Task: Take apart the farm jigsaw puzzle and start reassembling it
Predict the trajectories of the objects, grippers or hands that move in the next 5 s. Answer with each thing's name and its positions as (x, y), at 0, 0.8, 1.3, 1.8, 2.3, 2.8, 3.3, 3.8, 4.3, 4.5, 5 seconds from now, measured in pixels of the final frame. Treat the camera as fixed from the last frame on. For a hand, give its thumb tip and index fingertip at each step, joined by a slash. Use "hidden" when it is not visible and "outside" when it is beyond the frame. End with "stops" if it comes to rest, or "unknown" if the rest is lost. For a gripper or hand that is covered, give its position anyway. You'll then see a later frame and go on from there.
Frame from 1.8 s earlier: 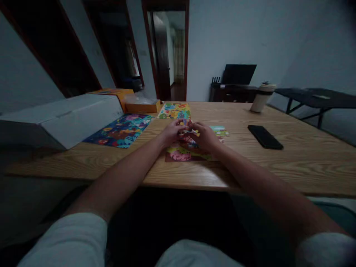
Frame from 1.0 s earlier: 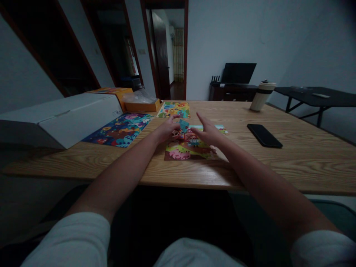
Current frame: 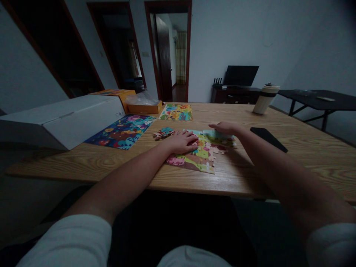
pale blue-green puzzle section: (220, 135) (219, 120) (202, 124) (202, 130) (208, 136) (206, 141) (203, 136) (184, 118) (171, 129) (173, 128) (168, 129)
left hand: (197, 149)/(199, 141) (198, 145)/(198, 138) (205, 125)/(201, 126) (194, 129)/(192, 128) (202, 133)/(202, 138) (204, 145)/(202, 140) (202, 143)/(201, 140) (180, 123)/(178, 112) (166, 127)/(166, 129) (177, 131)/(178, 123) (193, 155)/(199, 141)
right hand: (208, 126)/(214, 130) (215, 126)/(221, 125) (199, 127)/(198, 130) (202, 130)/(201, 125) (205, 121)/(208, 118) (208, 147)/(209, 145) (203, 140)/(209, 136) (215, 125)/(218, 126) (212, 151)/(210, 136) (214, 151)/(210, 135) (217, 130)/(214, 132)

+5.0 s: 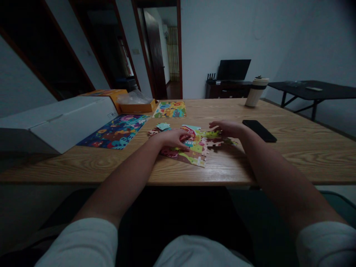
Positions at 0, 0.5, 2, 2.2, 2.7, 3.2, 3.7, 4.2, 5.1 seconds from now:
green and red puzzle section: (212, 136) (212, 137) (193, 115) (196, 118) (196, 116) (190, 118) (189, 119) (190, 119) (194, 123)
left hand: (188, 151)/(194, 137) (188, 151)/(194, 138) (194, 125)/(192, 124) (194, 127)/(191, 127) (192, 123)/(187, 125) (186, 117)/(184, 120) (186, 115)/(187, 116) (186, 115)/(185, 114) (194, 122)/(193, 121)
right hand: (210, 125)/(208, 127) (206, 130)/(205, 132) (199, 119)/(203, 110) (198, 119)/(198, 115) (199, 120)/(199, 116) (194, 124)/(193, 120) (192, 126)/(193, 123) (193, 125)/(199, 122) (196, 119)/(200, 121)

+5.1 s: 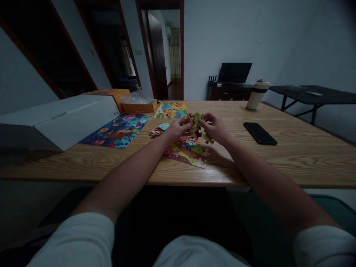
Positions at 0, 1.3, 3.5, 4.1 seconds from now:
farm jigsaw puzzle: (187, 151) (182, 149) (193, 146) (193, 146)
green and red puzzle section: (196, 124) (158, 123) hidden (174, 134)
left hand: (196, 124)/(194, 122) (159, 117)/(159, 118) unknown
right hand: (198, 120)/(202, 122) (187, 151)/(183, 136) (223, 140)/(220, 133) (228, 142)/(223, 136)

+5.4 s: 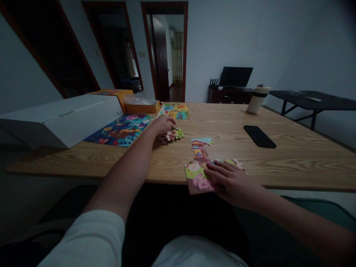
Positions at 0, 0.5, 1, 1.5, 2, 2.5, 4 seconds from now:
farm jigsaw puzzle: (204, 173) (205, 155) (205, 123) (203, 110) (204, 111) (207, 115) (200, 128)
green and brown puzzle corner section: (234, 165) (236, 170) (239, 176) stops
right hand: (218, 191)/(205, 170) (218, 157)/(209, 152) (217, 121)/(214, 120) (209, 110)/(209, 113) (208, 113)/(206, 114) (208, 117)/(208, 117) (201, 126)/(199, 124)

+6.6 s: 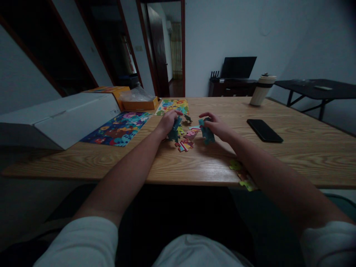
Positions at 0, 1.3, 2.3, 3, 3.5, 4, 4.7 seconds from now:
farm jigsaw puzzle: (206, 131) (199, 119) (188, 136) stops
green and brown puzzle corner section: (243, 174) (243, 174) (235, 168) (233, 161) (199, 131) hidden hidden
left hand: (178, 118)/(184, 116) (196, 130)/(197, 125) (181, 130)/(182, 132) (175, 125)/(176, 125) (174, 123)/(173, 127) unknown
right hand: (202, 124)/(199, 118) (199, 115)/(200, 113) (238, 182)/(224, 155) (231, 162)/(220, 157) (198, 132)/(196, 124) (205, 134)/(204, 128) (208, 120)/(205, 117)

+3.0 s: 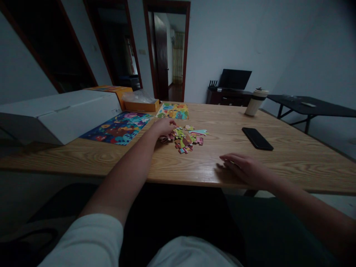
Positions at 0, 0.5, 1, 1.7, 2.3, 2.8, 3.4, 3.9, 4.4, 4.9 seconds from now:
farm jigsaw puzzle: (186, 139) (185, 139) (186, 138) (186, 138) (180, 137) (187, 137) (187, 139) (200, 134) (197, 134) (204, 136)
green and brown puzzle corner section: (229, 165) (198, 135) hidden hidden hidden hidden hidden hidden hidden hidden
right hand: (228, 165)/(218, 160) (197, 136)/(195, 129) (203, 138)/(202, 132) (207, 125)/(204, 122) (185, 148)/(182, 137) (199, 140)/(197, 133) (190, 141)/(188, 131) (186, 144)/(182, 142) (203, 142)/(199, 138) (217, 132)/(216, 128)

